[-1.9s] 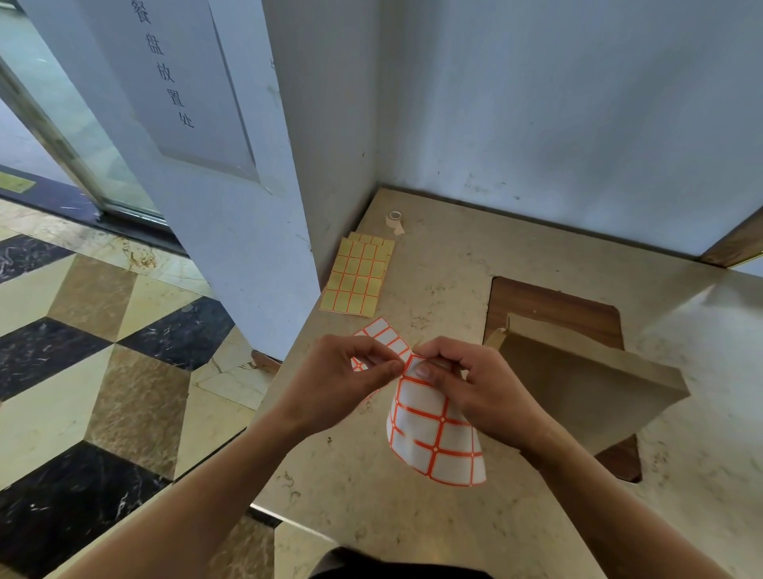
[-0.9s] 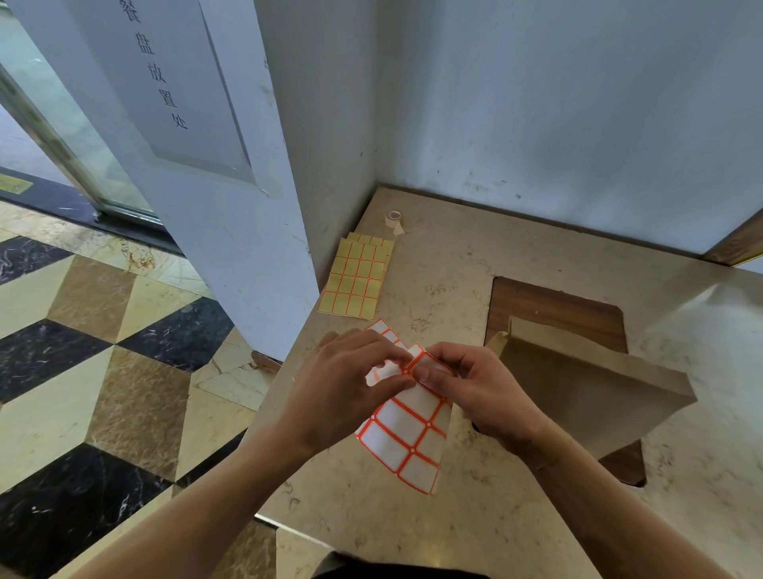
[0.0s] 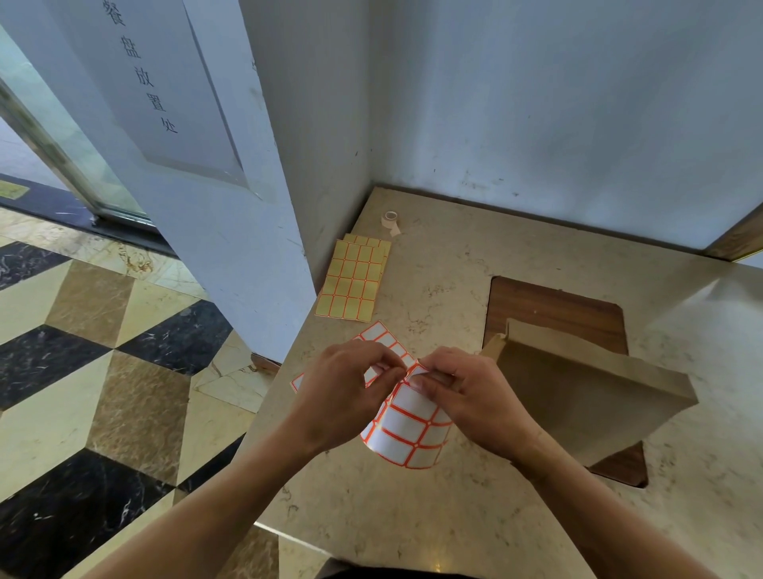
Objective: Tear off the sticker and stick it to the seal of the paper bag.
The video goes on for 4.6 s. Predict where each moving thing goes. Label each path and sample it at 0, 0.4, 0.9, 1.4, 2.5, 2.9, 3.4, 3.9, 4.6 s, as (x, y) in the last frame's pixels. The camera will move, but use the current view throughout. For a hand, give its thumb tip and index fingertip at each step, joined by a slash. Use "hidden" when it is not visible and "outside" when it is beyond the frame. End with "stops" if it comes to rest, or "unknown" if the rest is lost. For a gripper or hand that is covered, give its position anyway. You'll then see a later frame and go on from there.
white label sheet with red borders: (409, 420) (407, 423) (418, 430) (429, 433) (420, 433) (416, 425) (420, 424) (415, 421) (379, 418)
small white sticker: hidden hidden hidden hidden hidden hidden hidden (383, 374) (300, 364)
left hand: (399, 369)/(401, 367) (394, 367)/(399, 365) (411, 381)/(406, 366) (407, 380)/(405, 383) (404, 381)/(401, 383) (391, 370)/(392, 372) (399, 377)/(395, 380) (381, 365)/(381, 368) (292, 360)/(291, 366)
right hand: (415, 375)/(410, 373) (412, 376)/(406, 372) (414, 371)/(410, 374) (412, 377)/(407, 375) (409, 377)/(407, 374) (414, 368)/(410, 359) (411, 374)/(406, 367) (413, 368)/(406, 351) (379, 370)/(373, 348)

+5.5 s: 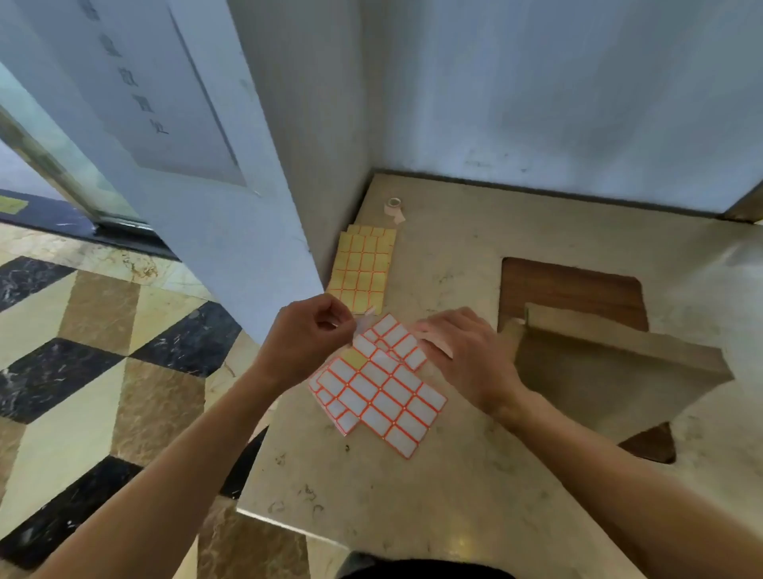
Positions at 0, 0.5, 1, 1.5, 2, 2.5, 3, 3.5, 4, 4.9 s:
small white sticker: (364, 322) (599, 284) (605, 305) (610, 329) (615, 350) (612, 351) (611, 350) (604, 357) stops
brown paper bag: (614, 370) (565, 379) (554, 381) (553, 388) stops
left hand: (364, 322)/(359, 323) (583, 287)/(585, 285) (591, 307)/(588, 305) (594, 324)/(593, 324) (606, 336)/(598, 336) (611, 347)/(606, 347) (611, 356)/(606, 361) (580, 365)/(588, 357) (576, 369)/(599, 350) (570, 356)/(574, 349)
right hand: (432, 338)/(426, 326) (642, 372)/(644, 343) (633, 369)/(622, 358) (632, 374)/(623, 367) (635, 368)/(626, 368) (640, 364)/(627, 369) (626, 373)/(610, 356) (628, 379)/(614, 364) (638, 374)/(614, 363) (624, 376)/(615, 361)

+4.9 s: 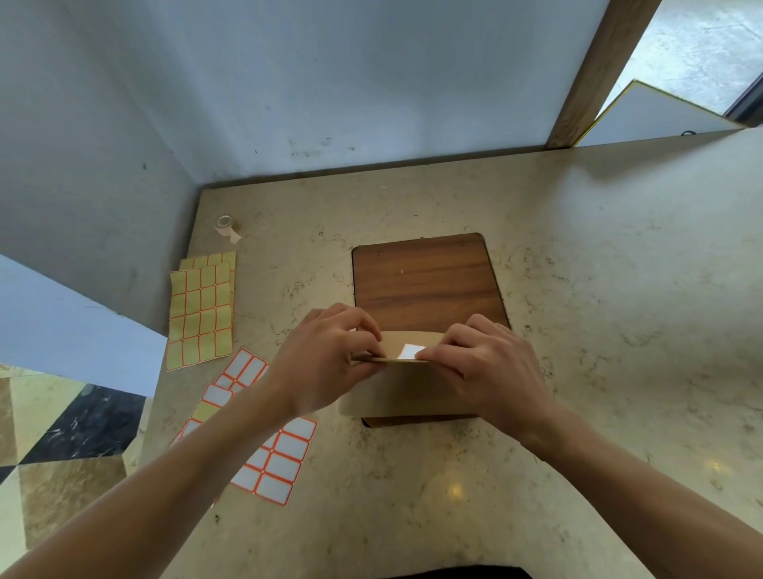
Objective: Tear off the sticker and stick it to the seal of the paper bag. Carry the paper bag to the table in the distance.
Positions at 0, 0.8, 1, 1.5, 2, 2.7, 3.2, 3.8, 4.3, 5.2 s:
brown paper bag: (408, 384) (417, 385) (415, 389) (411, 389) (417, 397) outside hidden hidden hidden hidden
left hand: (381, 363)/(386, 353) (329, 358)/(330, 348) (329, 357)/(330, 349) (304, 328)/(306, 322) (244, 315)/(246, 304) outside unknown
right hand: (434, 368)/(423, 355) (500, 351)/(497, 337) (498, 350)/(496, 338) (516, 326)/(516, 314) (573, 301)/(579, 279) outside unknown

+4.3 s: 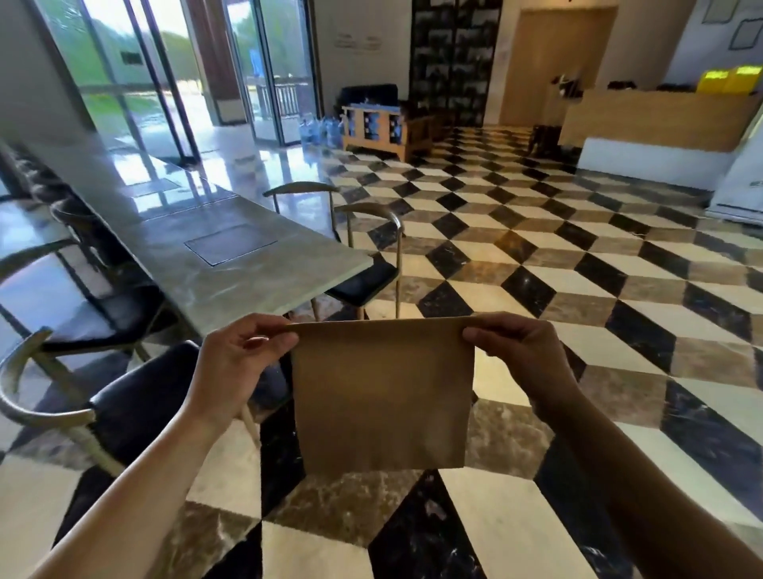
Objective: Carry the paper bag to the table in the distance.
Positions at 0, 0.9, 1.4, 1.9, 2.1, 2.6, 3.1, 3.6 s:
brown paper bag: (381, 394) (347, 263) (285, 231) (267, 221) (266, 219) (264, 226) (260, 236) (260, 236)
left hand: (298, 336)/(297, 323) (289, 241)/(284, 235) (237, 217)/(235, 210) (225, 219)/(223, 212) (227, 219)/(225, 214) (230, 230)/(229, 223) (227, 239)/(224, 235) (229, 240)/(226, 235)
right hand: (466, 326)/(463, 313) (389, 225)/(384, 219) (319, 202)/(316, 195) (291, 199)/(288, 193) (287, 199)/(284, 194) (282, 211)/(280, 207) (279, 222)/(275, 216) (279, 224)/(276, 218)

